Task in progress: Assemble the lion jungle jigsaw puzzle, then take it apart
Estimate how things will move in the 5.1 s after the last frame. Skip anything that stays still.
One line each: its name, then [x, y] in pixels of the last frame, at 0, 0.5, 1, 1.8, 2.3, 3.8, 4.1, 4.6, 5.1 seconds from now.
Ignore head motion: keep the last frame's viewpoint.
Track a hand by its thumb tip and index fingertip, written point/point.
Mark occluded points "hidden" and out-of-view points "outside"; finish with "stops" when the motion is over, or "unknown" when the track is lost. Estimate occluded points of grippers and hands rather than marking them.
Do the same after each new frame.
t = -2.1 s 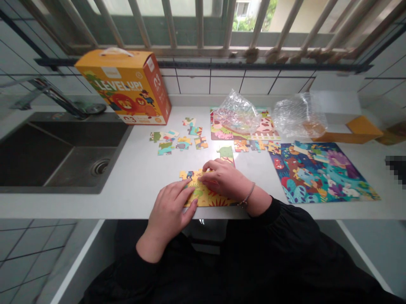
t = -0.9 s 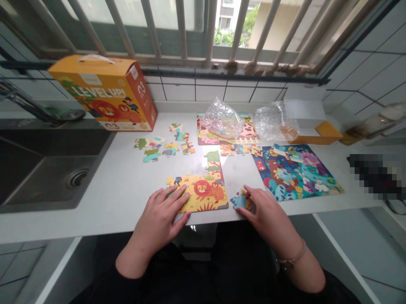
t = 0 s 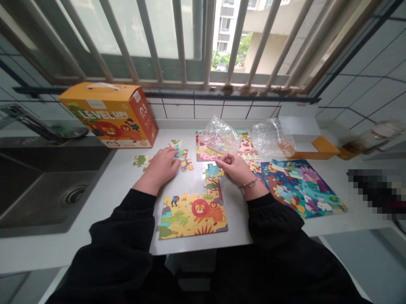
blue and yellow elephant puzzle piece: [214, 171] [224, 179] [231, 184] stops
orange giraffe puzzle piece: [187, 165] [187, 164] [189, 167] [194, 176] [189, 175] [186, 172] stops
left hand: [178, 159]/[180, 153] [187, 170]/[183, 162] [187, 174]/[185, 164] [193, 177]/[188, 173] [187, 170]/[184, 172] [161, 163]/[155, 157] [159, 163]/[157, 158] [172, 171]/[167, 158] [159, 160]/[158, 157]
right hand: [212, 159]/[222, 163] [221, 165]/[230, 171] [224, 170]/[235, 177] [216, 167]/[227, 174] [219, 165]/[228, 172] [234, 153]/[239, 164] [234, 153]/[239, 164] [232, 154]/[238, 165] [307, 147]/[287, 154]

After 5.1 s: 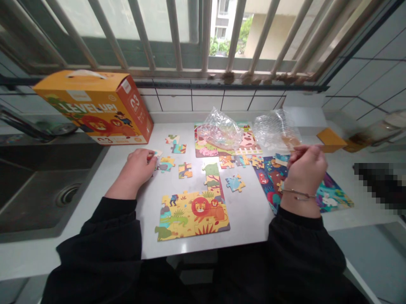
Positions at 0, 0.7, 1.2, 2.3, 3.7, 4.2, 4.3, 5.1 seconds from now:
light blue puzzle piece: [281, 184] [281, 184] [289, 187] [213, 186] [198, 182] stops
blue and cream puzzle piece: [297, 166] [297, 166] [297, 166] [297, 166] [297, 166] [297, 166] [297, 166] [281, 161]
left hand: [155, 158]/[155, 155] [158, 158]/[154, 155] [159, 159]/[156, 156] [189, 175]/[191, 172] [196, 187]/[196, 179] [199, 190]/[198, 180] [199, 190]/[198, 180] [188, 172]/[187, 171]
right hand: [318, 141]/[294, 149] [296, 171]/[295, 159] [290, 196]/[293, 189] [214, 199]/[212, 187] [207, 180]/[205, 178] [206, 190]/[202, 180] [206, 190]/[202, 180] [279, 162]/[280, 154]

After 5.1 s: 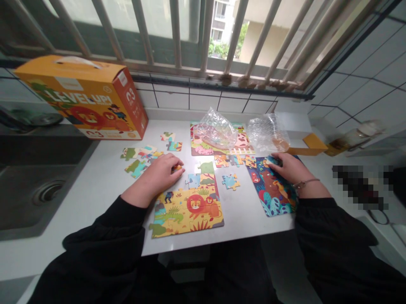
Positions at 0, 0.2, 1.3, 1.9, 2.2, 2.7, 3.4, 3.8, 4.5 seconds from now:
blue and yellow elephant puzzle piece: [230, 182] [230, 182] [230, 182] [230, 182] [230, 182] [230, 182] [234, 187] [194, 177] [188, 180]
blue and cream puzzle piece: [271, 162] [271, 162] [193, 163] [191, 170] [191, 170] [180, 166] [177, 162] [176, 157] [175, 156]
left hand: [183, 170]/[183, 169] [183, 170]/[183, 170] [188, 166]/[186, 161] [178, 169]/[180, 166] [171, 168]/[176, 167] [178, 160]/[178, 160] [172, 157]/[173, 156] [170, 154]/[170, 152] [170, 153]/[169, 152]
right hand: [269, 163]/[270, 156] [268, 165]/[272, 159] [197, 162]/[199, 157] [198, 167]/[197, 163] [199, 166]/[198, 163] [237, 154]/[232, 152] [233, 193]/[231, 181] [199, 174]/[200, 173] [186, 190]/[184, 178]

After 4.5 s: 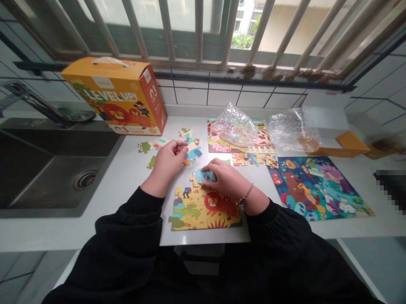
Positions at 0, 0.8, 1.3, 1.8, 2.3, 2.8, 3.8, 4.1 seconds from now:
blue and cream puzzle piece: [193, 152] [197, 158] [198, 165] stops
left hand: [188, 149]/[188, 147] [192, 153]/[194, 151] [195, 159]/[198, 160] [198, 164]/[197, 162] [197, 169]/[198, 164] [196, 168]/[198, 164] [196, 168]/[201, 167] [195, 169]/[200, 168]
right hand: [203, 186]/[201, 174] [205, 175]/[205, 170] [206, 172]/[202, 166] [206, 173]/[201, 169] [205, 174]/[200, 170] [238, 150]/[237, 152] [267, 161]/[275, 154] [268, 161]/[275, 154]

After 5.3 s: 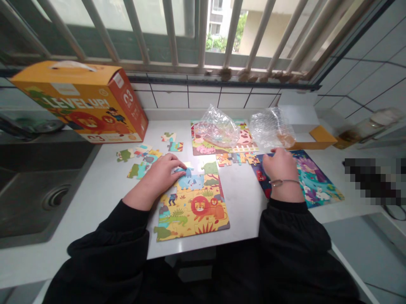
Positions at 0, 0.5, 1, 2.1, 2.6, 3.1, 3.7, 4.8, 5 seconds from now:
green, blue and cream puzzle piece: hidden [292, 158] [252, 163] [198, 163] [203, 163] [205, 166] [196, 169] stops
right hand: [267, 156]/[273, 152] [286, 163]/[293, 157] [251, 169]/[259, 160] [209, 168]/[206, 165] [207, 169]/[205, 159] [214, 167]/[206, 161] [202, 172]/[198, 172] [199, 175]/[196, 174] [198, 176]/[194, 176]

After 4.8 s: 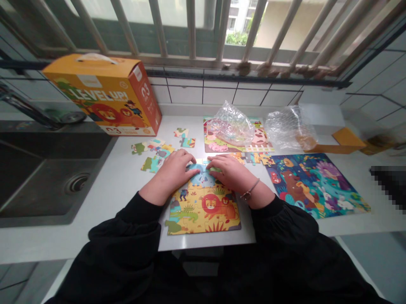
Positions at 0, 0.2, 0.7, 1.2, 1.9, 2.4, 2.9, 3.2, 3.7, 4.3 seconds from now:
left hand: [198, 170]/[195, 165] [198, 171]/[195, 165] [198, 170]/[195, 166] [193, 167]/[194, 161] [166, 157]/[161, 152] [165, 158]/[161, 153] [167, 158]/[159, 155] [168, 157]/[160, 154] [189, 169]/[180, 173] [190, 184]/[181, 185]
right hand: [211, 172]/[207, 170] [210, 173]/[206, 172] [211, 172]/[203, 173] [214, 171]/[211, 173] [216, 169]/[212, 172] [216, 169]/[212, 172] [216, 169]/[212, 172] [218, 169]/[215, 171] [262, 149]/[257, 149] [235, 166]/[234, 160]

